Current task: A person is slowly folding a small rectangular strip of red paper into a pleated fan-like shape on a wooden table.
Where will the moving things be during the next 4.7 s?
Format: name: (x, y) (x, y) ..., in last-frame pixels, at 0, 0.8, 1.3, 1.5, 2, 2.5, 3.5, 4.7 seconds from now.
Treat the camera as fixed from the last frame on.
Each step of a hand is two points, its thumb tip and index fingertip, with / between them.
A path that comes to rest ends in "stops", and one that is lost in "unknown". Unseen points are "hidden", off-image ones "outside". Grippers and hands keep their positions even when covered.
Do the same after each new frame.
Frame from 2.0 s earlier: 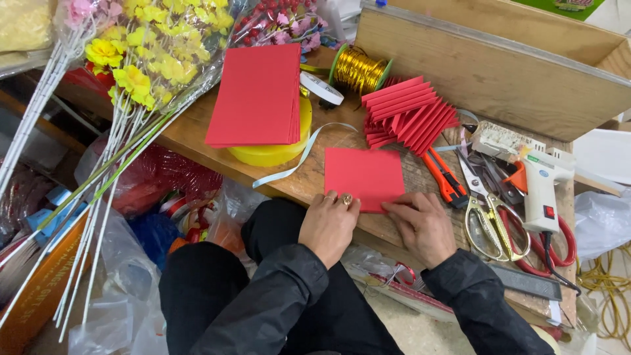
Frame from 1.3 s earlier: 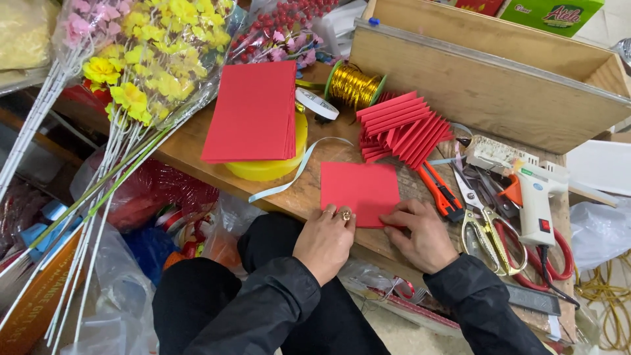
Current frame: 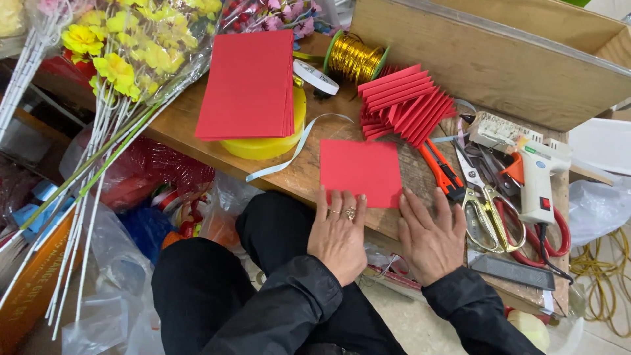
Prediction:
red paper sheet: (361, 175) (361, 174) (372, 204) (378, 206) (365, 185) (361, 176) stops
left hand: (356, 245)/(361, 197) (332, 258)/(333, 197) (353, 283)/(357, 223) (355, 280)/(361, 218) (347, 221)/(363, 204) (353, 194)/(355, 189) (354, 203)/(354, 195) (367, 235)/(364, 198)
right hand: (403, 223)/(402, 197) (402, 225)/(402, 197) (375, 244)/(363, 251) (377, 239)/(375, 238) (389, 214)/(386, 201) (392, 197)/(387, 186) (389, 206)/(381, 199) (388, 219)/(384, 198)

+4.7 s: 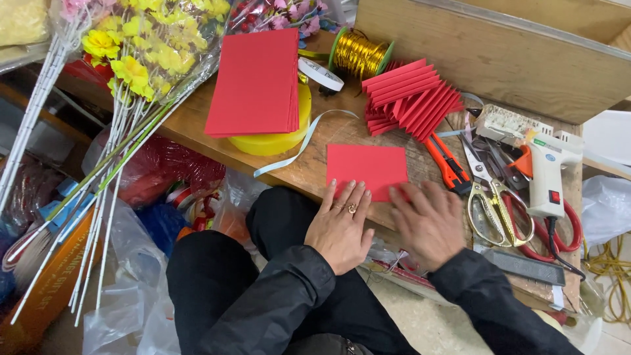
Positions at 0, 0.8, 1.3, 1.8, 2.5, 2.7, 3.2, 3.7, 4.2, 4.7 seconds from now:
red paper sheet: (367, 174) (367, 173) (357, 214) (374, 188) (363, 177) (363, 178) (361, 178) stops
left hand: (372, 230)/(369, 193) (349, 237)/(329, 189) (373, 287)/(374, 264) (368, 206)/(376, 191) (359, 193)/(363, 191) (358, 194)/(364, 191) (356, 196)/(365, 192) (353, 193)/(360, 189) (357, 197)/(359, 186) (357, 198)/(355, 190)
right hand: (392, 214)/(389, 193) (409, 216)/(402, 193) (379, 236)/(382, 251) (402, 203)/(397, 193) (396, 196)/(392, 186) (396, 197)/(394, 188) (395, 197)/(394, 187) (390, 203)/(387, 192) (384, 197)/(378, 186) (382, 199)/(380, 188)

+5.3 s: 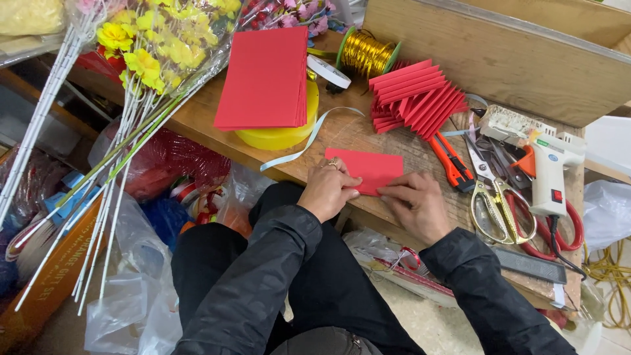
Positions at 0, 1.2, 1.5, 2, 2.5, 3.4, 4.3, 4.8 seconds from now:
red paper sheet: (364, 173) (364, 172) (362, 170) (364, 173) (367, 209) (371, 179) stops
left hand: (361, 194)/(362, 184) (386, 232)/(364, 187) (389, 245)/(367, 188) (352, 226)/(334, 183) (375, 242)/(371, 210) (364, 188)/(370, 186) (367, 192)/(365, 185) (365, 192)/(364, 188)
right hand: (383, 196)/(379, 190) (397, 213)/(392, 193) (399, 212)/(393, 191) (401, 218)/(395, 190) (383, 228)/(385, 222) (403, 191)/(402, 184) (394, 192)/(392, 182) (393, 192)/(391, 183)

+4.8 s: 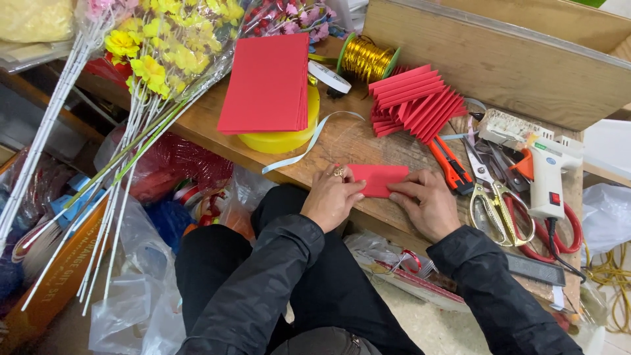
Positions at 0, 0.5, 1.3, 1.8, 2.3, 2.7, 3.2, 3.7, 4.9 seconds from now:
red paper sheet: (371, 181) (368, 180) (369, 180) (369, 180) (375, 202) (382, 183) (372, 183) stops
left hand: (365, 195)/(364, 190) (360, 206)/(368, 185) (412, 243)/(387, 191) (358, 234)/(342, 188) (371, 244)/(369, 208) (366, 203)/(372, 187) (364, 200)/(365, 190) (359, 193)/(367, 189) (363, 189)/(361, 187)
right hand: (393, 195)/(390, 186) (371, 213)/(372, 192) (410, 213)/(404, 189) (408, 220)/(411, 187) (384, 228)/(384, 229) (408, 195)/(404, 187) (401, 199)/(395, 192) (403, 195)/(396, 188) (370, 206)/(371, 184)

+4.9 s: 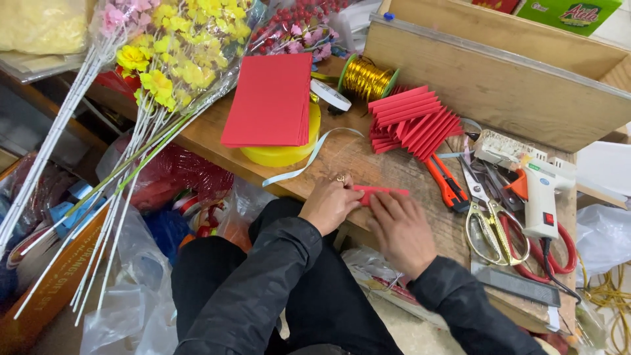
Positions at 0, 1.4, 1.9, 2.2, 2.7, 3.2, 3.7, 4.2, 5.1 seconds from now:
red paper sheet: (371, 195) (373, 193) (372, 195) (370, 194) (377, 199) (396, 226) (375, 201) (373, 205) (368, 201)
left hand: (362, 203)/(360, 201) (359, 214)/(364, 191) (374, 224)/(369, 197) (381, 249)/(383, 207) (342, 250)/(342, 206) (375, 267)/(377, 231) (357, 210)/(364, 195) (356, 208)/(362, 202) (362, 204)/(365, 195)
right hand: (368, 220)/(370, 198) (361, 221)/(370, 196) (395, 222)/(400, 199) (398, 224)/(401, 200) (406, 238)/(417, 206) (383, 254)/(378, 253) (397, 207)/(390, 197) (389, 213)/(385, 204) (386, 201)/(382, 192)

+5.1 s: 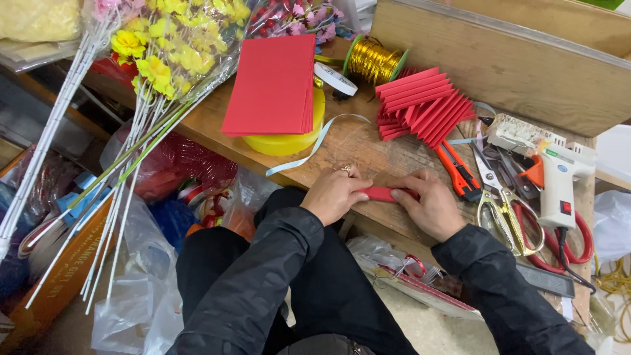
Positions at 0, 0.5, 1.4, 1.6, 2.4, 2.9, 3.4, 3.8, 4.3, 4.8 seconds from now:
red paper sheet: (376, 193) (377, 195) (371, 207) (369, 214) (330, 234) (361, 274) (364, 273) (366, 279) (391, 259) (412, 253)
left hand: (369, 196)/(373, 187) (370, 198)/(369, 191) (369, 217)/(363, 202) (364, 218)/(359, 214) (349, 216)/(346, 216) (383, 262)/(372, 278) (383, 255)/(395, 258) (386, 252)/(391, 271) (391, 294)/(402, 308) (386, 273)/(377, 243)
right hand: (395, 193)/(390, 184) (392, 197)/(389, 186) (377, 230)/(379, 205) (383, 226)/(379, 215) (359, 246)/(355, 233) (373, 238)/(358, 224) (374, 236)/(357, 236) (379, 228)/(362, 240) (407, 205)/(404, 215) (422, 193)/(428, 221)

